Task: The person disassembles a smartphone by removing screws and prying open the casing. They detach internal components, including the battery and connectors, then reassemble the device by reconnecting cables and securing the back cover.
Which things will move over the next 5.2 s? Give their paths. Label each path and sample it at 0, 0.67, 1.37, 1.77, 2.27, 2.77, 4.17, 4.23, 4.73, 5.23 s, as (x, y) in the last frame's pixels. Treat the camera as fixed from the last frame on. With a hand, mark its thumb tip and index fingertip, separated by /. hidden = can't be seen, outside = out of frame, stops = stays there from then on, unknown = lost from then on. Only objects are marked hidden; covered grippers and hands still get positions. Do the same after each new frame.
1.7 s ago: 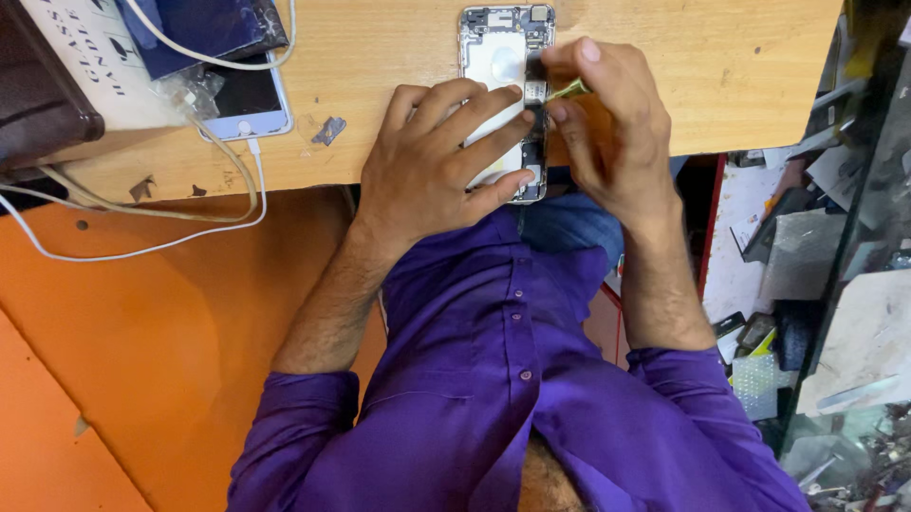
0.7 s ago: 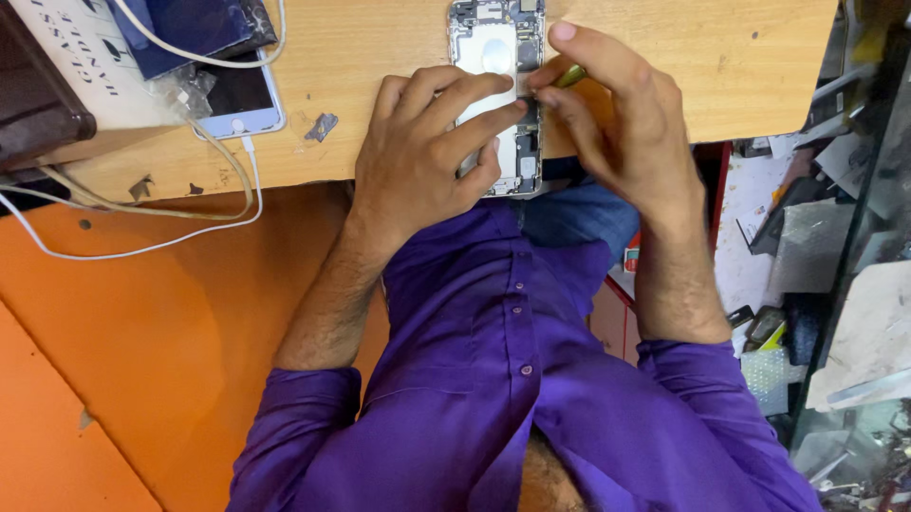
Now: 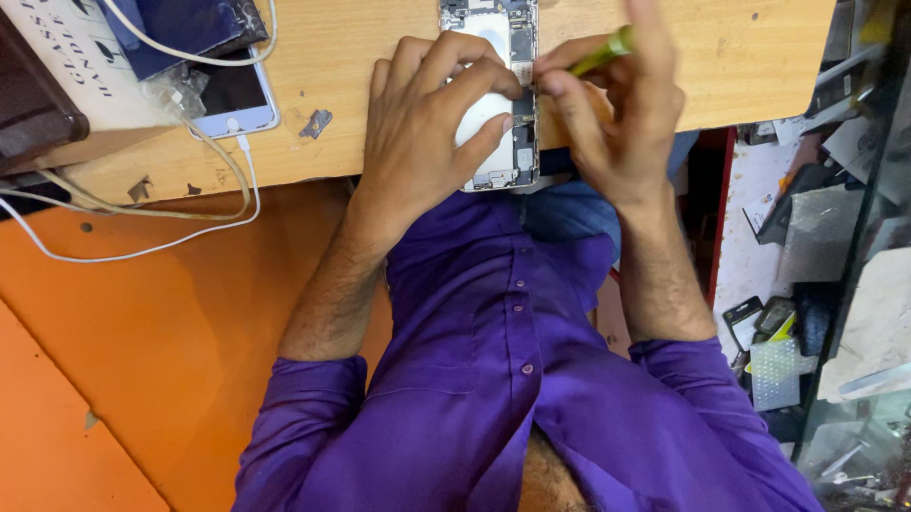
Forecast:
opened smartphone body: (490, 91) (488, 84) (489, 87) (489, 86) (513, 60) (520, 55) (538, 58) stops
green screwdriver: (592, 60) (560, 144) (539, 150) (545, 144) (580, 66) (576, 84) (597, 78) stops
left hand: (507, 123)/(507, 95) (506, 118)/(510, 90) (511, 120)/(513, 90) (513, 121)/(514, 87) (524, 130)/(518, 98) (532, 123)/(526, 90) (540, 45)/(548, 6) (539, 45)/(549, 11) (519, 35)/(553, 13) (515, 39)/(545, 12)
right hand: (558, 80)/(618, 2) (537, 148)/(547, 119) (543, 156)/(533, 116) (546, 151)/(536, 117) (603, 73)/(579, 43) (588, 90)/(574, 41) (576, 81)/(581, 26) (581, 80)/(583, 25) stops

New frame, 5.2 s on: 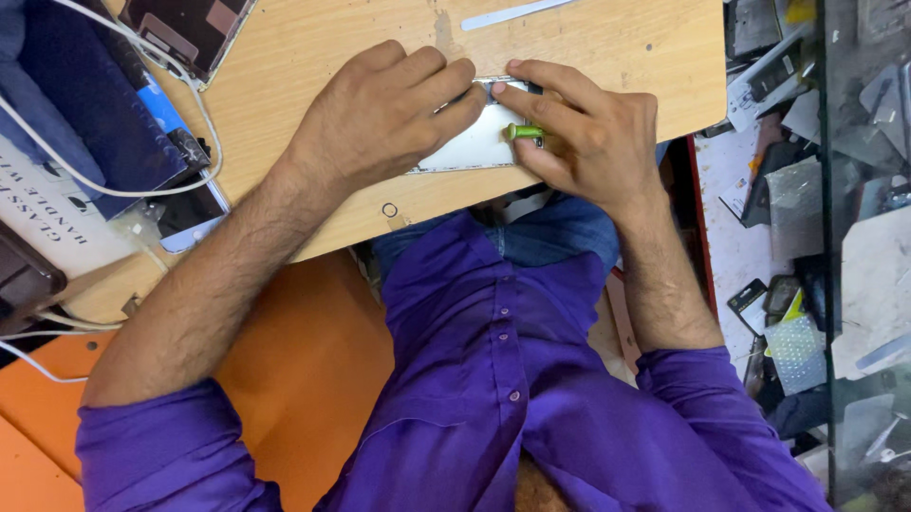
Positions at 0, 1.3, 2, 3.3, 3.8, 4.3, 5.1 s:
opened smartphone body: (470, 125) (463, 128) (476, 133) (481, 136) (484, 147) (483, 149) (495, 149)
green screwdriver: (525, 132) hidden (517, 48) outside outside outside outside
left hand: (447, 114)/(467, 88) (427, 193)/(406, 71) (431, 167)/(422, 63) (424, 178)/(436, 68) (450, 172)/(439, 45) (436, 112)/(409, 37) (414, 52)/(394, 37)
right hand: (519, 131)/(500, 88) outside (478, 71)/(489, 51) outside unknown

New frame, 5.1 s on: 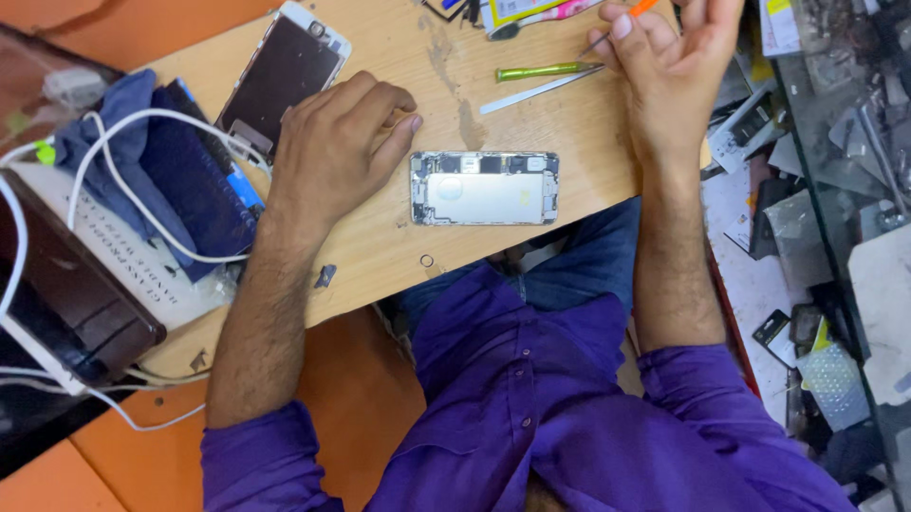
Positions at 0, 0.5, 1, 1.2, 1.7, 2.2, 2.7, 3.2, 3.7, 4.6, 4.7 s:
opened smartphone body: (484, 188) (468, 185) stops
orange screwdriver: (632, 14) (461, 115) (458, 122) (458, 124) (458, 129) stops
left hand: (416, 123)/(400, 114) (415, 160)/(400, 136) (414, 158)/(403, 133) (413, 156)/(403, 133) (415, 152)/(399, 133) stops
right hand: (624, 22)/outside (447, 141)/(472, 77) (448, 144)/(468, 89) (447, 144)/(467, 92) (449, 147)/(469, 100) (449, 148)/(467, 102) (453, 150)/(471, 98) (456, 147)/(463, 93) (457, 146)/(460, 96) stops

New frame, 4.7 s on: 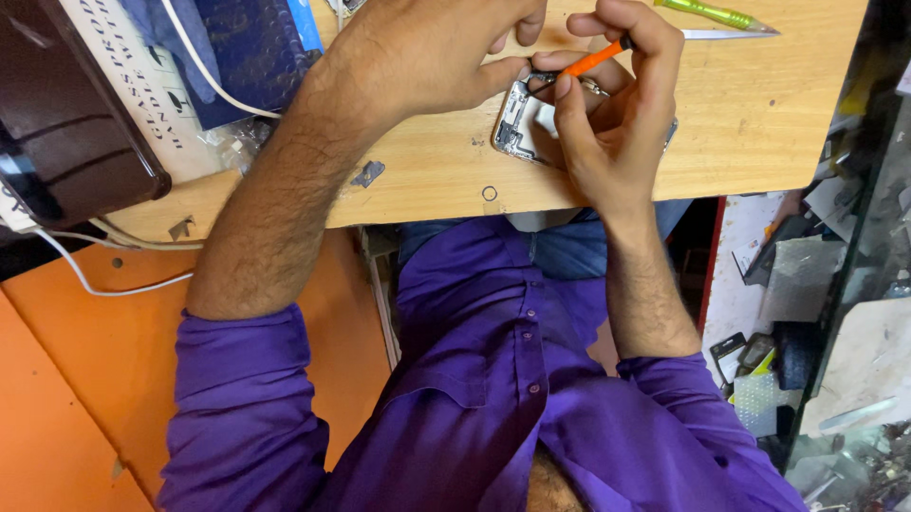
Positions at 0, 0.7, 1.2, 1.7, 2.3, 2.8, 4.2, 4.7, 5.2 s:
opened smartphone body: (561, 124) (573, 125) (567, 125) (576, 119) (592, 127) (597, 127) (620, 93) (617, 93) (610, 94)
orange screwdriver: (591, 61) (553, 86) (545, 86) (535, 73) hidden hidden hidden hidden hidden
left hand: (516, 61)/(513, 30) (520, 65)/(515, 30) (515, 72)/(514, 34) (516, 64)/(511, 21) (542, 63)/(542, 34) (566, 109)/(569, 65) (599, 88)/(598, 57) (598, 84)/(601, 55) (591, 90)/(591, 69)
right hand: (567, 75)/(612, 18) (550, 95)/(568, 45) (526, 88)/(531, 38) (525, 91)/(530, 44) unknown

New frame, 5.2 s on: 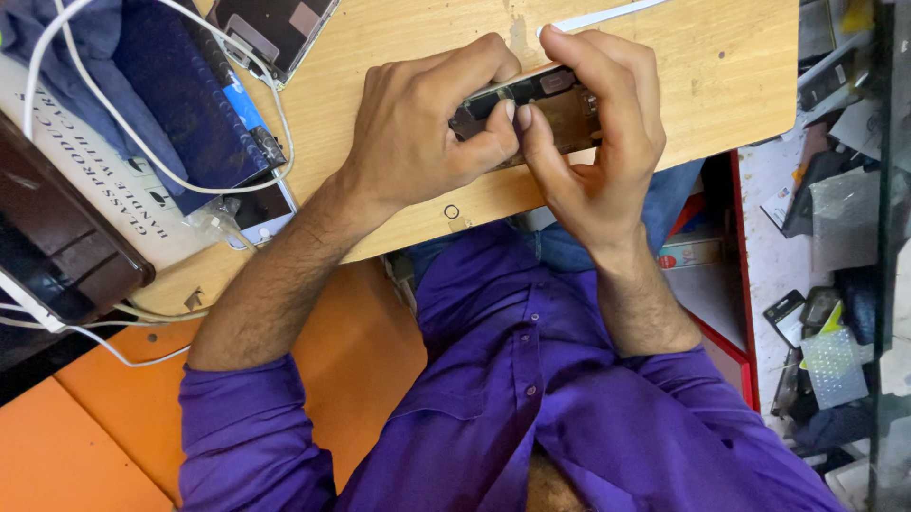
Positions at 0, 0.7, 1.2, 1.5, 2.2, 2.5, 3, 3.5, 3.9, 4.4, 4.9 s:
right hand: (529, 105)/(558, 46) (529, 105)/(560, 41) (527, 107)/(557, 44) (526, 106)/(557, 46) (528, 105)/(571, 59) (530, 98)/(575, 50) (530, 95)/(577, 50) (530, 96)/(576, 51) (526, 100)/(567, 58) (522, 104)/(565, 70) (526, 100)/(570, 65)

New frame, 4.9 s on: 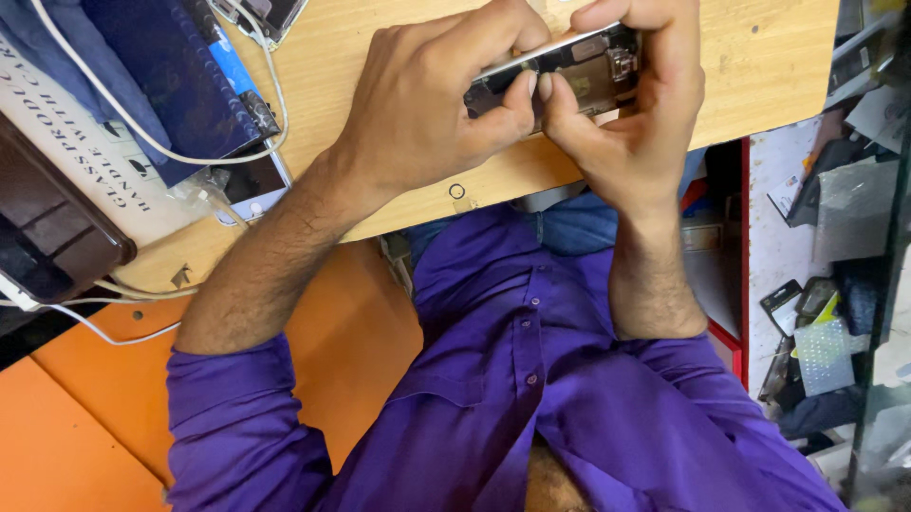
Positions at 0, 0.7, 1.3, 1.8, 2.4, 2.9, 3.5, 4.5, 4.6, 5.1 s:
opened smartphone body: (552, 81) (550, 80) (551, 80) (552, 79) (551, 80) (547, 80) (549, 83) (537, 104) (537, 104) (536, 118)
left hand: (522, 86)/(518, 63) (523, 84)/(523, 54) (524, 86)/(529, 51) (526, 82)/(522, 52) (522, 82)/(520, 58) (519, 85)/(519, 52) (512, 87)/(509, 67) (486, 96)/(536, 47) (494, 91)/(545, 39) (501, 106)/(555, 65)
right hand: (544, 72)/(596, 32) (549, 72)/(606, 27) (547, 71)/(596, 27) (546, 66)/(594, 25) (547, 73)/(601, 36) (538, 74)/(600, 38) (543, 77)/(603, 41) (563, 75)/(628, 1) (562, 77)/outside (566, 85)/outside

